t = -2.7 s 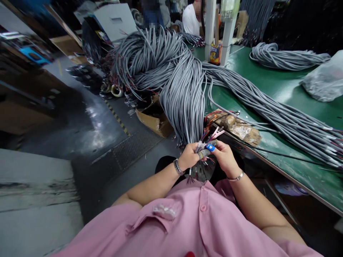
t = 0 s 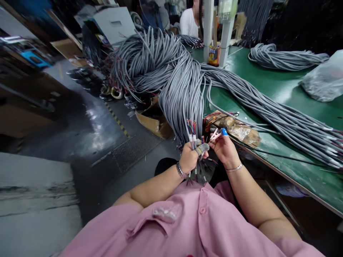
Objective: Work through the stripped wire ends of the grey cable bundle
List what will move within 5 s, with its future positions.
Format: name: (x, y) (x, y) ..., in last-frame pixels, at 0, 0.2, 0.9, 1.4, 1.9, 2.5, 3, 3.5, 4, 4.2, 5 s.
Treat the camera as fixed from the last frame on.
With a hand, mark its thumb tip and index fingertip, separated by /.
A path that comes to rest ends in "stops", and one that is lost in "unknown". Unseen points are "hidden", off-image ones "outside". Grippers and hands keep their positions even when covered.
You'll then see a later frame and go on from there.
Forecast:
bunch of grey cables with stripped ends: (194, 143) (195, 142) (192, 142) (196, 144) (187, 148) (176, 151) (182, 152) (193, 157) (182, 168) (165, 164) (198, 160)
left hand: (208, 145)/(205, 152) (209, 142)/(206, 148) (205, 142)/(203, 149) (208, 142)/(205, 150) (200, 148)/(201, 144) (189, 147)/(192, 146) (194, 152)/(198, 149) (208, 164)/(212, 155) (193, 166)/(199, 155) (173, 160)/(178, 152) (211, 164)/(207, 159)
right hand: (224, 130)/(216, 135) (222, 131)/(216, 136) (224, 129)/(217, 134) (221, 131)/(216, 133) (229, 139)/(224, 143) (238, 150)/(235, 154) (247, 163)/(244, 164) (206, 164)/(206, 149) (220, 154)/(217, 150) (237, 157)/(235, 153) (216, 156)/(214, 154)

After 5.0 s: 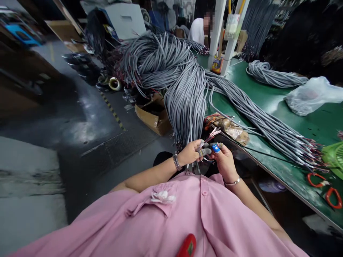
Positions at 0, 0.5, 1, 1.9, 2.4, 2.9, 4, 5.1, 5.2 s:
bunch of grey cables with stripped ends: (200, 150) (197, 150) (192, 145) (191, 143) (195, 147) (194, 146) (192, 145) (197, 139) (198, 139)
left hand: (211, 153)/(206, 150) (207, 151)/(203, 153) (204, 143)/(202, 147) (201, 142)/(199, 146) (203, 150)/(200, 152) (203, 148)/(200, 151) (202, 144)/(198, 149) (207, 141)/(205, 143) (208, 142)/(206, 144)
right hand: (214, 147)/(212, 146) (207, 144)/(207, 145) (208, 146)/(208, 147) (206, 146)/(206, 149) (203, 144)/(204, 147) (205, 143)/(205, 146) (206, 145)/(205, 147) (219, 129)/(213, 132) (219, 129)/(214, 132)

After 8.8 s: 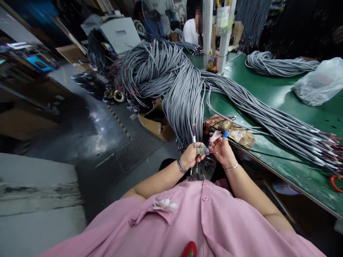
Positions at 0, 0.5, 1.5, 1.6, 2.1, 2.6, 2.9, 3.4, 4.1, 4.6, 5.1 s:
bunch of grey cables with stripped ends: (196, 148) (194, 146) (195, 148) (195, 148) (194, 150) (195, 147) (194, 148) (196, 148) (196, 155) (195, 154) (197, 149)
left hand: (207, 149)/(205, 153) (206, 146)/(204, 150) (207, 147)/(205, 151) (207, 146)/(205, 151) (207, 148)/(204, 153) (206, 145)/(203, 149) (206, 145)/(203, 150) (206, 146)/(203, 151) (206, 154)/(202, 157) (207, 154)/(204, 160) (210, 147)/(207, 152)
right hand: (225, 133)/(215, 137) (222, 134)/(218, 139) (220, 133)/(214, 136) (219, 133)/(215, 137) (224, 132)/(215, 137) (222, 134)/(214, 136) (223, 134)/(213, 138) (220, 133)/(215, 136) (208, 151)/(208, 153) (211, 151)/(208, 152) (218, 136)/(214, 141)

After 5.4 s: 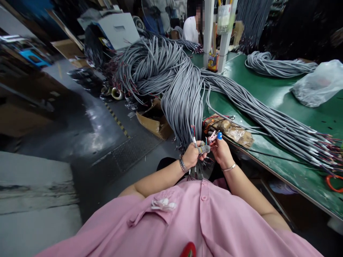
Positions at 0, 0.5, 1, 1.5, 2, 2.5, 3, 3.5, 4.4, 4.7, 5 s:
right hand: (219, 134)/(212, 139) (220, 132)/(213, 138) (220, 133)/(214, 138) (220, 132)/(213, 136) (221, 131)/(214, 137) (220, 133)/(213, 137) (219, 134)/(214, 137) (216, 140)/(209, 144) (210, 149)/(210, 151) (212, 146)/(210, 148) (223, 133)/(214, 138)

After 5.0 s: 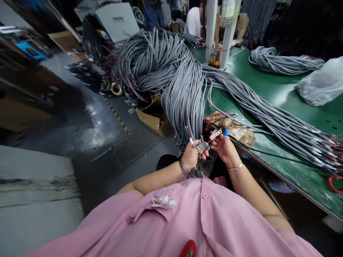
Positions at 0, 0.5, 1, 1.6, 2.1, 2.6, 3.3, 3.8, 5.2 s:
left hand: (207, 143)/(206, 149) (207, 141)/(208, 147) (208, 142)/(208, 148) (209, 143)/(208, 149) (207, 143)/(208, 148) (207, 142)/(208, 147) (205, 146)/(204, 152) (210, 152)/(206, 157) (203, 145)/(202, 151)
right hand: (225, 131)/(215, 137) (220, 130)/(215, 135) (220, 131)/(215, 135) (222, 131)/(215, 136) (223, 131)/(216, 134) (222, 129)/(215, 136) (217, 138)/(209, 143) (212, 149)/(210, 149) (208, 146)/(209, 148)

